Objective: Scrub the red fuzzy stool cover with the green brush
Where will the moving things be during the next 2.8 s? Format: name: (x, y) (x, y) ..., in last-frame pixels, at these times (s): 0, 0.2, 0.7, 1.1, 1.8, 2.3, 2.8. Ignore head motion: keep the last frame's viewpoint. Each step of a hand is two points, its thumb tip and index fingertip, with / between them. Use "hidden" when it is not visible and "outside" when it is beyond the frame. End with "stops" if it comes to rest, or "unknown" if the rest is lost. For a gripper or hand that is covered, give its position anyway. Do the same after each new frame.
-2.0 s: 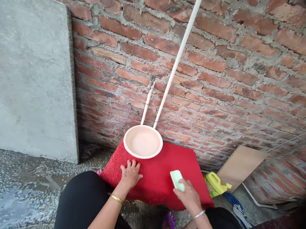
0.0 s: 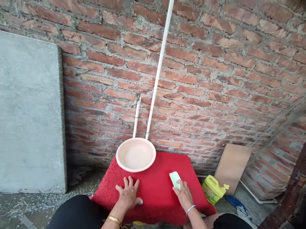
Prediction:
light green scrub brush: (175, 181) (176, 180) (175, 177) (156, 161) (183, 174) (196, 183) (172, 186)
left hand: (139, 201)/(138, 180) (139, 201)/(138, 179) (138, 201)/(137, 181) (146, 200)/(145, 187) (141, 191)/(143, 183) (139, 190)/(142, 183) (138, 190)/(141, 183)
right hand: (176, 187)/(176, 183) (176, 187)/(176, 183) (173, 181)/(173, 179) (154, 165)/(156, 162) (181, 179)/(182, 176) (193, 187)/(195, 184) (172, 194)/(172, 188)

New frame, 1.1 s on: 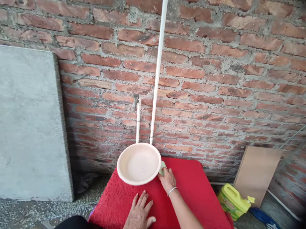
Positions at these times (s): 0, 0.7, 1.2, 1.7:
light green scrub brush: (163, 169) (195, 185) (212, 197) (182, 200)
left hand: (152, 217)/(152, 201) (147, 206)/(149, 196) (145, 205)/(147, 196) (144, 204)/(147, 195)
right hand: (161, 174)/(162, 171) (194, 191)/(194, 187) (210, 202)/(212, 198) (184, 212)/(183, 203)

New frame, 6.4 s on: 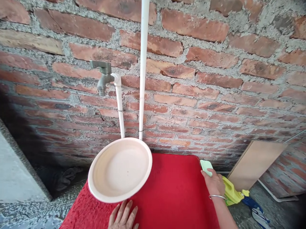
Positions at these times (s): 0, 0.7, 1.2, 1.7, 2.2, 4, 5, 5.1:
light green scrub brush: (207, 168) (186, 167) (188, 176) (152, 200) (208, 203) hidden (222, 214) (195, 209)
left hand: (133, 217)/(136, 207) (133, 219)/(138, 207) (134, 219)/(140, 203) (136, 214)/(139, 200) (140, 218)/(140, 201) (109, 215)/(118, 199) (104, 215)/(115, 201) (104, 214)/(115, 201)
right hand: (203, 169)/(207, 169) (184, 171)/(186, 169) (187, 183)/(188, 179) (154, 212)/(154, 205) (205, 208)/(207, 205) unknown

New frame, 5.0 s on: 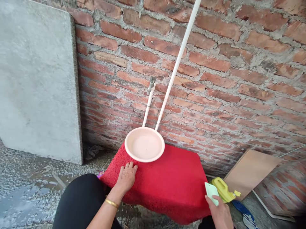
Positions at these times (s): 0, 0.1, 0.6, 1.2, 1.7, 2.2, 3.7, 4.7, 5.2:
light green scrub brush: (212, 194) (192, 185) (162, 175) (198, 187) (172, 190) (207, 199) (163, 174) (181, 171) (171, 148)
left hand: (131, 171)/(136, 167) (131, 171)/(136, 167) (130, 171)/(136, 167) (130, 171)/(136, 167) (131, 171)/(135, 167) (131, 170)/(135, 166) (137, 170)/(141, 169) (181, 178)/(180, 166) (173, 153)/(168, 147)
right hand: (206, 194)/(210, 195) (190, 189)/(192, 188) (162, 184)/(162, 180) (193, 193)/(196, 192) (173, 202)/(173, 197) (204, 204)/(207, 203) (166, 184)/(165, 178) (197, 188)/(194, 183) (207, 186)/(203, 186)

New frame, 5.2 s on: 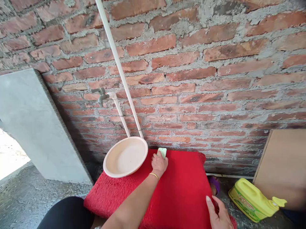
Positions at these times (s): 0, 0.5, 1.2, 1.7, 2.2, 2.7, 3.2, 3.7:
light green scrub brush: (162, 153) (202, 164) (213, 182) (152, 172) (189, 185) (159, 186) (179, 196) (143, 203)
left hand: (164, 158)/(159, 152) (205, 173)/(198, 162) (216, 192)/(207, 175) (153, 178)/(151, 169) (192, 197)/(185, 180) (159, 196)/(157, 182) (178, 215)/(177, 192) (138, 214)/(146, 198)
right hand: (209, 196)/(211, 196) (208, 197)/(212, 198) (217, 200)/(215, 199) (214, 201)/(213, 200) (215, 202)/(215, 201) (217, 201)/(216, 203) stops

